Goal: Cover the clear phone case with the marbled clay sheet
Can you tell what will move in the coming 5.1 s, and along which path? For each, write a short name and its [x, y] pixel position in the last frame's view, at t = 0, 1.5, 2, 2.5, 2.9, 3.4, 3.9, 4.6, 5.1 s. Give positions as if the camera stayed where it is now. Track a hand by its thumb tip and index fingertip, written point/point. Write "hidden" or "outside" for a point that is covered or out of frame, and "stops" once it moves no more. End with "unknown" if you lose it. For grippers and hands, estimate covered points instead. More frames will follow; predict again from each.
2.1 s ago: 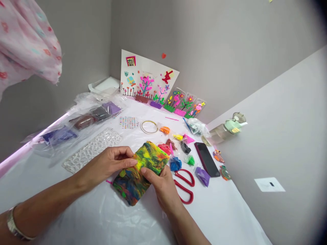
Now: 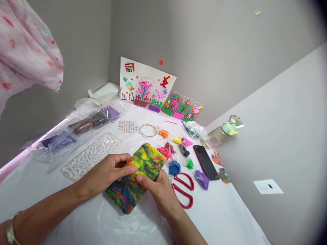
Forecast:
phone case covered with marbled clay: [136, 178] [154, 156] [144, 165] [140, 184] [140, 186] [140, 188] [139, 190] [135, 190] [132, 195]
left hand: [140, 172]/[138, 172] [139, 167]/[142, 157] [136, 174]/[136, 168] [140, 176]/[145, 167] [140, 177]/[145, 168] [140, 182]/[145, 174] [143, 176]/[146, 172] [140, 173]/[144, 165] [140, 167]/[135, 172]
right hand: [137, 175]/[134, 167] [153, 161]/[149, 154] [183, 150]/[180, 145] [140, 178]/[138, 172] [139, 174]/[137, 172] [140, 174]/[137, 171] [140, 174]/[138, 170] [139, 175]/[136, 175] [145, 169]/[144, 175]

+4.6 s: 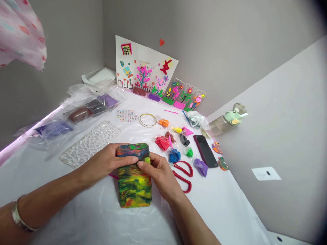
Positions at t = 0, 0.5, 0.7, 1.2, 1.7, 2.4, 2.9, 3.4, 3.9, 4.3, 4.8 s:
phone case covered with marbled clay: [134, 176] [131, 181] [130, 181] [135, 179] [133, 176] [128, 178] [129, 177] [131, 169] [131, 169] [132, 170] [135, 169]
left hand: [140, 159]/[143, 153] [139, 154]/[135, 159] [139, 156]/[133, 160] [137, 169]/[143, 162] [141, 160]/[143, 157] [141, 157]/[141, 159] [142, 161]/[143, 158] [140, 161]/[143, 153] [139, 163]/[143, 156] [139, 162]/[144, 156] [141, 158]/[144, 149]
right hand: [138, 161]/[135, 161] [144, 156]/[143, 162] [137, 165]/[134, 161] [138, 162]/[135, 160] [139, 163]/[134, 157] [135, 166]/[130, 159] [135, 165]/[132, 159] [140, 160]/[142, 166] [136, 164]/[135, 159] [139, 160]/[134, 159] [143, 156]/[140, 157]

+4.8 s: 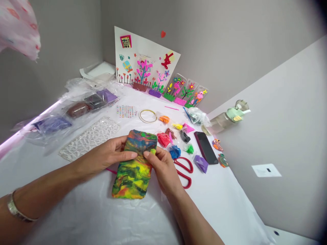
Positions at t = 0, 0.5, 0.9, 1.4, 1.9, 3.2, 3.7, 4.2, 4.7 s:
phone case covered with marbled clay: [135, 165] [143, 159] [144, 159] [143, 163] [143, 166] [133, 175] [132, 176] stops
left hand: [141, 153]/[145, 145] [140, 156]/[138, 157] [140, 158]/[133, 160] [139, 158]/[136, 160] [139, 162]/[142, 159] [137, 165]/[141, 159] [138, 165]/[140, 161] [134, 167]/[133, 166] [138, 167]/[137, 165]
right hand: [144, 152]/[141, 152] [143, 154]/[140, 151] [142, 155]/[139, 150] [135, 167]/[134, 153] [138, 158]/[136, 156] [132, 171]/[128, 162] [130, 173]/[127, 161] [129, 175]/[126, 166] [128, 173]/[126, 164]

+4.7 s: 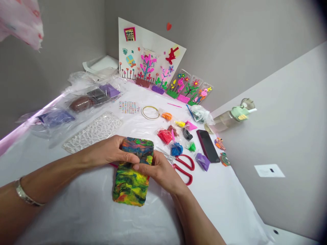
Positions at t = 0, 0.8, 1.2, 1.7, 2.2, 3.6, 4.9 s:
phone case covered with marbled clay: [133, 171] [134, 170] [134, 169] [135, 167] [140, 162] [141, 154] [141, 154]
left hand: [140, 163]/[139, 160] [141, 164]/[144, 159] [145, 153]/[144, 155] [144, 147]/[143, 150] [145, 157]/[147, 152] [144, 149]/[148, 146] [142, 152]/[145, 149]
right hand: [131, 167]/[129, 159] [132, 166]/[129, 158] [132, 166]/[130, 159] [135, 162]/[133, 154] [140, 154]/[136, 153] [144, 148]/[141, 145] [138, 154]/[136, 148]

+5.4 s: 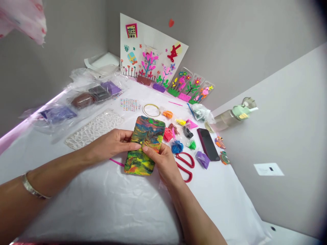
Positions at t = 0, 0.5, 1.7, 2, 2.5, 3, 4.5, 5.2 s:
phone case covered with marbled clay: [145, 146] [147, 135] [138, 145] [122, 119] [137, 135] [135, 126] [150, 136] [140, 145]
pink plastic sculpting tool: [121, 165] [121, 165] [121, 165] [124, 168] [120, 192] stops
left hand: [146, 147]/[150, 143] [142, 139]/[143, 138] [145, 141]/[145, 137] [124, 109]/[128, 105] [138, 128]/[141, 122] [137, 127]/[140, 116] [145, 149]/[149, 138] [148, 151]/[146, 130]
right hand: [143, 146]/[139, 143] [146, 144]/[142, 140] [147, 148]/[137, 144] [122, 186]/[123, 170] [129, 169]/[128, 159] [159, 136]/[151, 135] [153, 143]/[146, 138] [152, 141]/[139, 139]

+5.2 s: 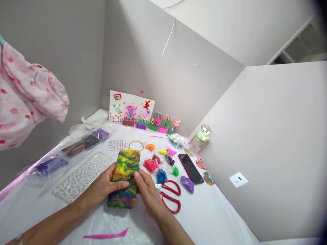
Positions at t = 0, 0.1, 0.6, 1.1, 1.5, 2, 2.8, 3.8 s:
left hand: [131, 182]/[130, 165] [131, 181]/[128, 164] [130, 181]/[125, 164] [128, 174]/[129, 164] [129, 180]/[129, 163] stops
right hand: [134, 173]/[124, 174] [132, 173]/[123, 177] [129, 175]/[120, 178] [130, 175]/[124, 183] [130, 175]/[122, 180] [129, 175]/[122, 183] [130, 175]/[125, 184] [128, 180]/[125, 174]

